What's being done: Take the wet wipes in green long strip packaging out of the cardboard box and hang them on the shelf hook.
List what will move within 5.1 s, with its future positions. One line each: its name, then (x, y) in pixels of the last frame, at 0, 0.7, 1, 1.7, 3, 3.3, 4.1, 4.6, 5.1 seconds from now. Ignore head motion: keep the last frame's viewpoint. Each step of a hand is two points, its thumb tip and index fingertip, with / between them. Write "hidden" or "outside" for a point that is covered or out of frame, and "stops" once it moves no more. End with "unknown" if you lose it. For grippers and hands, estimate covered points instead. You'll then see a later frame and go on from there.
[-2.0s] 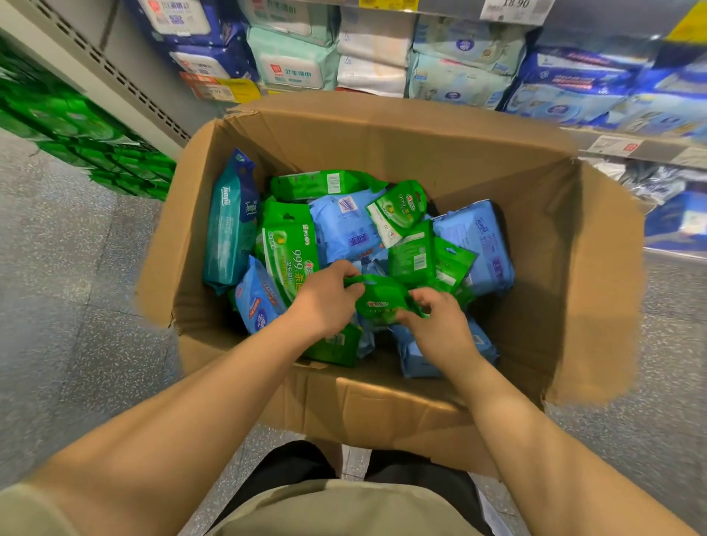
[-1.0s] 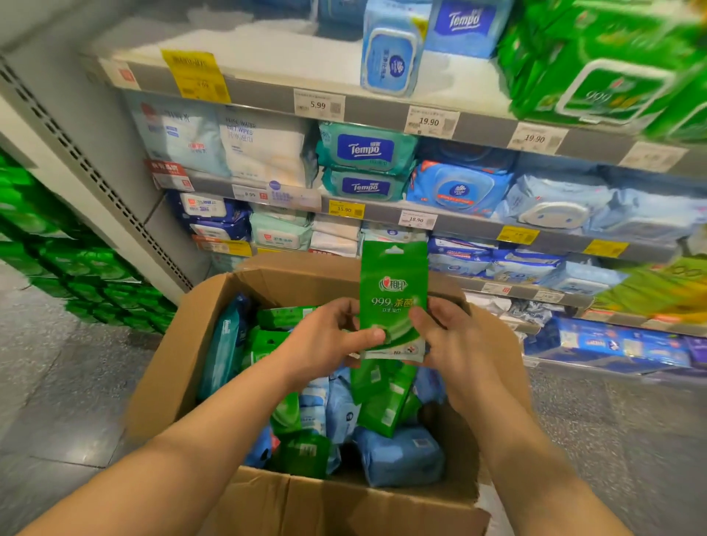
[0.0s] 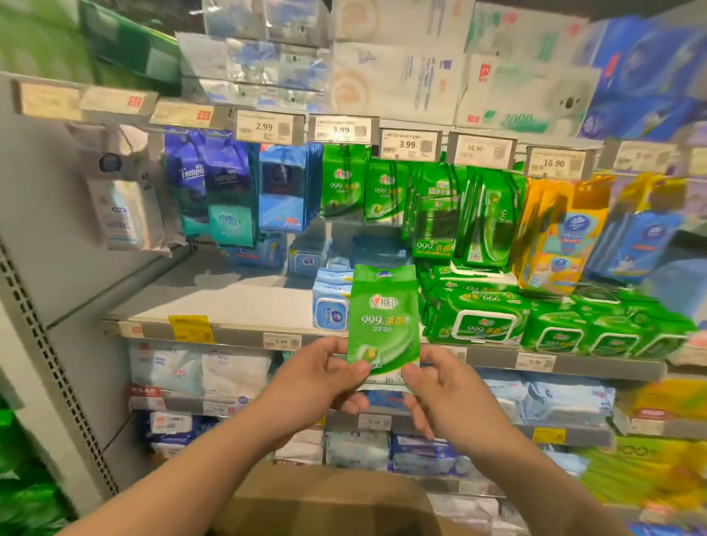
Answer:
small green wet wipes pack: (383, 323) (399, 199) (400, 194) (399, 202) (392, 196) (384, 190) stops
left hand: (367, 365)/(365, 358) (387, 227)/(384, 230) (387, 220)/(384, 221) (386, 226)/(384, 228) (383, 222)/(383, 233) (370, 236)/(368, 247) (335, 291)/(322, 299) (295, 412)/(276, 370) (241, 518)/(229, 462)
right hand: (404, 363)/(400, 359) (416, 225)/(422, 217) (415, 221)/(422, 214) (413, 228)/(410, 229) (418, 221)/(409, 236) (426, 244)/(415, 257) (374, 297)/(373, 313) (325, 380)/(327, 354) (285, 483)/(296, 442)

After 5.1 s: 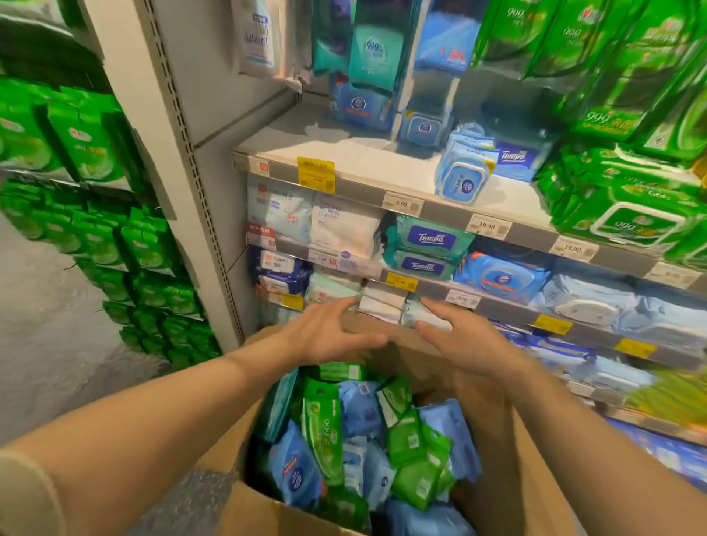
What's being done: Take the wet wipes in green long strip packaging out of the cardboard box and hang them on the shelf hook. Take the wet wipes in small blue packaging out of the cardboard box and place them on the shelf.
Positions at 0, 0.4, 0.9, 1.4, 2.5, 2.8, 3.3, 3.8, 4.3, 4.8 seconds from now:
blue Vinda wet wipes pack: (294, 469) (294, 469) (294, 469) (303, 467) (328, 408) (340, 383) (382, 337) (525, 327) (591, 319) (508, 172)
left hand: (386, 337)/(358, 298) (349, 374)/(332, 348) (320, 402)/(313, 400) (287, 452)/(295, 450) (320, 430)/(326, 417) (331, 391)/(338, 385) (364, 345)/(379, 343) (490, 331)/(449, 281) (540, 315)/(487, 251) (447, 236)/(438, 231)
right hand: (417, 322)/(421, 295) (389, 386)/(396, 354) (366, 435)/(369, 412) (320, 486)/(329, 485) (361, 389)/(349, 408) (390, 382)/(382, 386) (412, 356)/(391, 358) (480, 347)/(459, 360) (538, 346)/(509, 335) (475, 231)/(460, 227)

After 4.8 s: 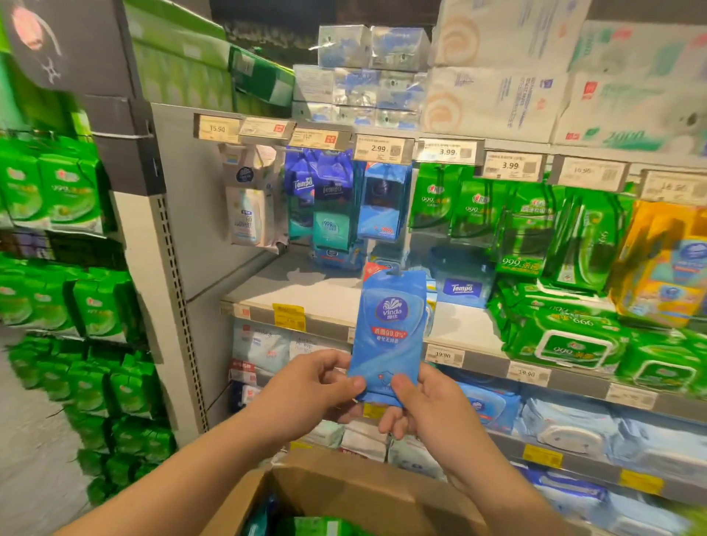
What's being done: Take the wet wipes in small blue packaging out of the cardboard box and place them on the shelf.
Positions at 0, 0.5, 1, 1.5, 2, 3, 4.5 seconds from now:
blue Vinda wet wipes pack: (390, 335) (366, 249) (375, 203) (375, 204) (381, 198) (379, 204) (379, 204)
left hand: (365, 381)/(363, 375) (348, 268)/(350, 278) (354, 216)/(359, 225) (358, 211)/(360, 223) (366, 208)/(365, 220) (359, 307)/(353, 322) outside
right hand: (391, 375)/(380, 371) (371, 276)/(364, 288) (379, 227)/(369, 232) (383, 220)/(373, 233) (385, 213)/(381, 222) (386, 311)/(378, 314) outside

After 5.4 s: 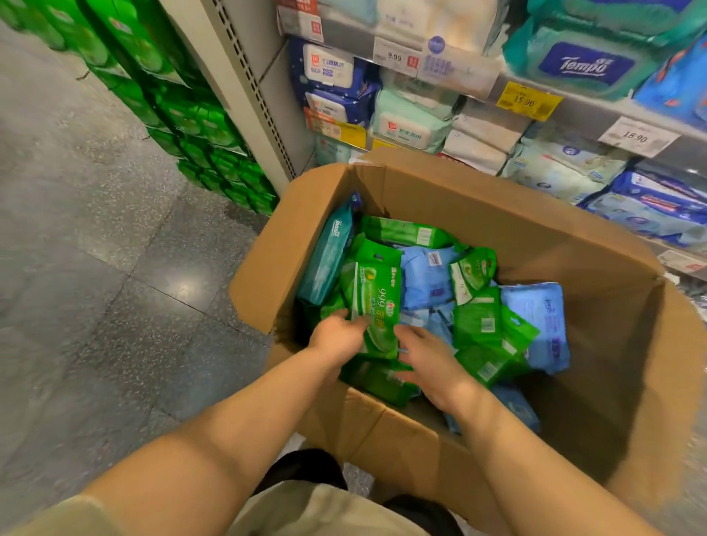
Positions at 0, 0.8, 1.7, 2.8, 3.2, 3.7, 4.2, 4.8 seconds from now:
long green wet wipes pack: (377, 301) (375, 311) (446, 303) hidden hidden hidden hidden hidden
left hand: (372, 313)/(356, 315) (364, 317)/(349, 315) (421, 334)/(419, 298) unknown
right hand: (391, 325)/(388, 332) (389, 334)/(394, 335) (466, 344)/(452, 333) unknown

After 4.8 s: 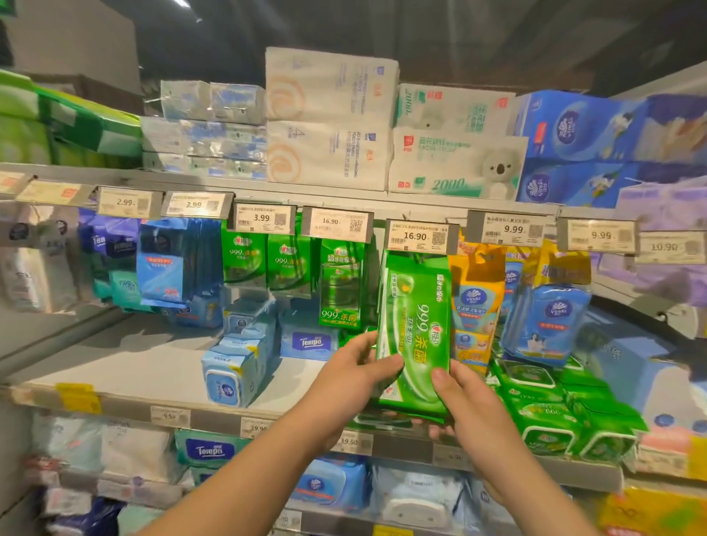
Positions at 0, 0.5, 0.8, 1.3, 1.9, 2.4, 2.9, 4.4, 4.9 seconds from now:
long green wet wipes pack: (414, 334) (410, 321) (412, 317) (410, 310) (405, 301) (406, 299) (405, 293) stops
left hand: (406, 354)/(394, 334) (396, 342)/(394, 322) (401, 328)/(404, 323) (400, 314)/(404, 320) (394, 312)/(396, 326) (396, 343)/(386, 337) (368, 380)/(371, 386) outside outside
right hand: (432, 369)/(420, 363) (427, 353)/(415, 344) (430, 339)/(418, 345) (430, 320)/(420, 331) (417, 317)/(412, 329) (410, 340)/(417, 346) (400, 379)/(398, 371) outside outside

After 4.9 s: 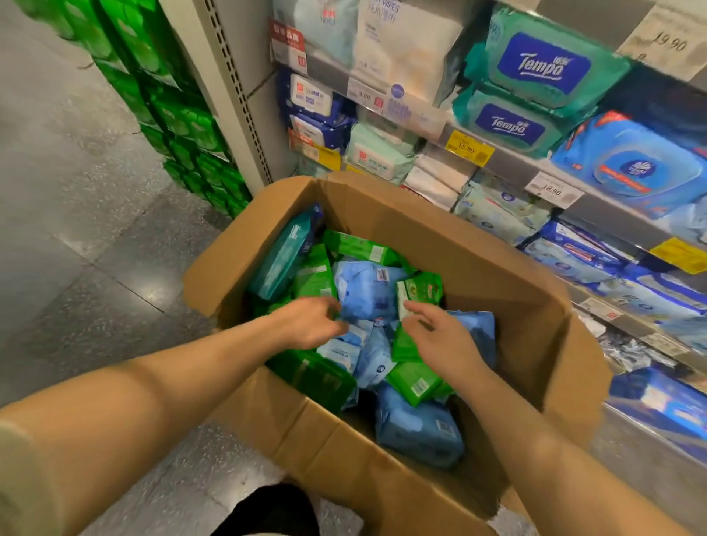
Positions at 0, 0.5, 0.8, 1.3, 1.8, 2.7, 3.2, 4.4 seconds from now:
small green wet wipes pack: (316, 378) (326, 383) (326, 384) (339, 384) (379, 357) (448, 319) (466, 295) hidden
left hand: (347, 323)/(338, 313) (316, 364)/(325, 348) (319, 366)/(329, 351) (326, 365)/(335, 346) (365, 345)/(375, 330) (443, 349)/(410, 314) (444, 311)/(425, 249) outside
right hand: (403, 318)/(400, 302) (348, 386)/(356, 379) (346, 391)/(348, 396) (354, 374)/(354, 379) (395, 362)/(397, 363) (416, 379)/(425, 389) (534, 348)/(537, 336) outside

